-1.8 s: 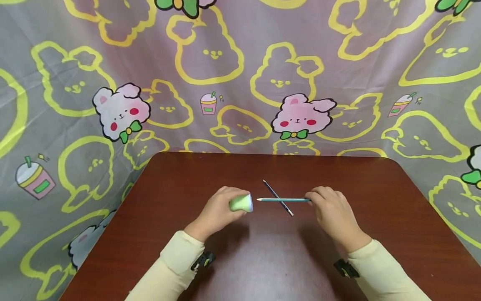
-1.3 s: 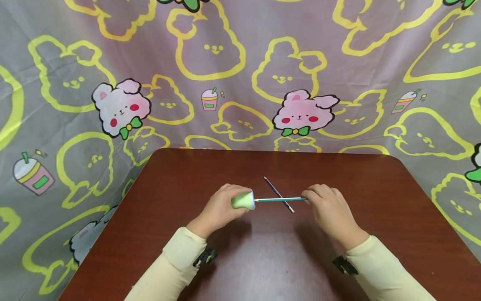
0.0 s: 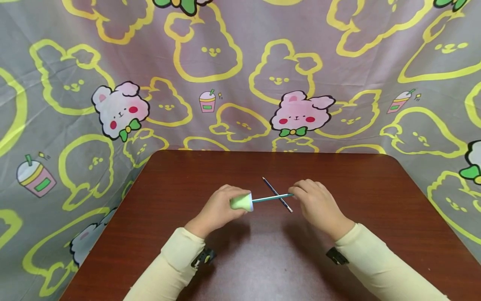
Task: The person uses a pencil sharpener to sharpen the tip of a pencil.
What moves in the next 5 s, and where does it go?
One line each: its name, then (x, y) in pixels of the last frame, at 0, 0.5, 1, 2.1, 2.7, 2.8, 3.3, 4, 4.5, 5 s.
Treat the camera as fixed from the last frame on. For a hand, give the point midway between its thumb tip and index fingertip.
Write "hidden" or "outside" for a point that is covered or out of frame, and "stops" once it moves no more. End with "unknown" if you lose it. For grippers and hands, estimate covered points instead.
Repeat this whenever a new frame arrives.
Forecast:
right hand: (294, 195) (292, 197) (288, 200) (288, 212) (287, 198) (288, 198) (288, 205) (289, 196) (288, 199) (289, 195)

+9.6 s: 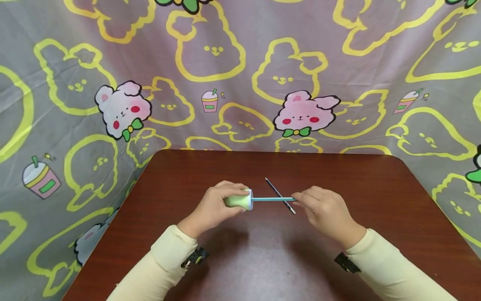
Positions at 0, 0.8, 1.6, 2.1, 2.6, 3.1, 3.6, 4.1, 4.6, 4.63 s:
right hand: (292, 200) (291, 200) (291, 201) (291, 201) (290, 205) (292, 203) (289, 210) (294, 200) (292, 211) (291, 211)

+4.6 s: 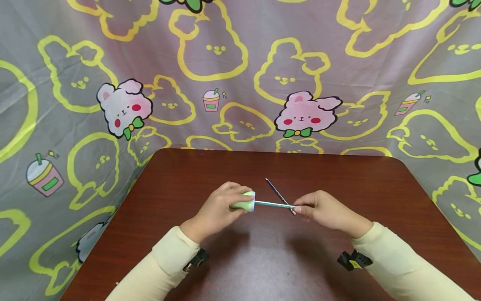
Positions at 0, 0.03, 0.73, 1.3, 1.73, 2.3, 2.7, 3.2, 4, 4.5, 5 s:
right hand: (293, 212) (293, 211) (292, 215) (296, 202) (292, 211) (291, 201) (292, 208) (291, 210) (295, 219) (294, 204) (293, 216)

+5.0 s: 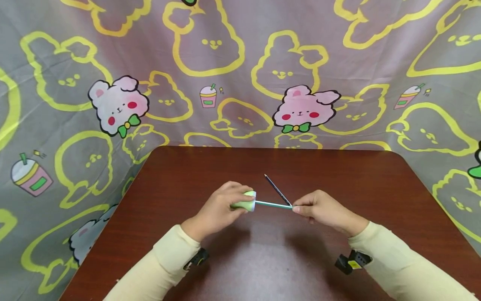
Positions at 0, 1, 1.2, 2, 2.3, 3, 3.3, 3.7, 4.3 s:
right hand: (292, 212) (293, 213) (295, 215) (291, 208) (290, 210) (291, 195) (292, 201) (291, 209) (294, 208)

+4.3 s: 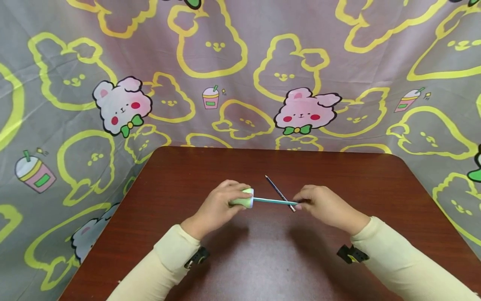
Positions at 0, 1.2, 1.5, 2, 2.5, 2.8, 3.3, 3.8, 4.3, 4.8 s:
light green pencil sharpener: (241, 199) (235, 193) stops
teal striped pencil: (274, 201) (280, 198) (282, 195) (287, 186) (296, 181) (299, 180) (302, 183) (301, 185) (298, 186) (297, 187)
left hand: (249, 202) (243, 197) (242, 196) (240, 195) stops
right hand: (294, 208) (302, 206) (302, 206) (305, 201) (309, 197) (312, 196) (315, 197) (313, 197) (310, 199) (308, 200)

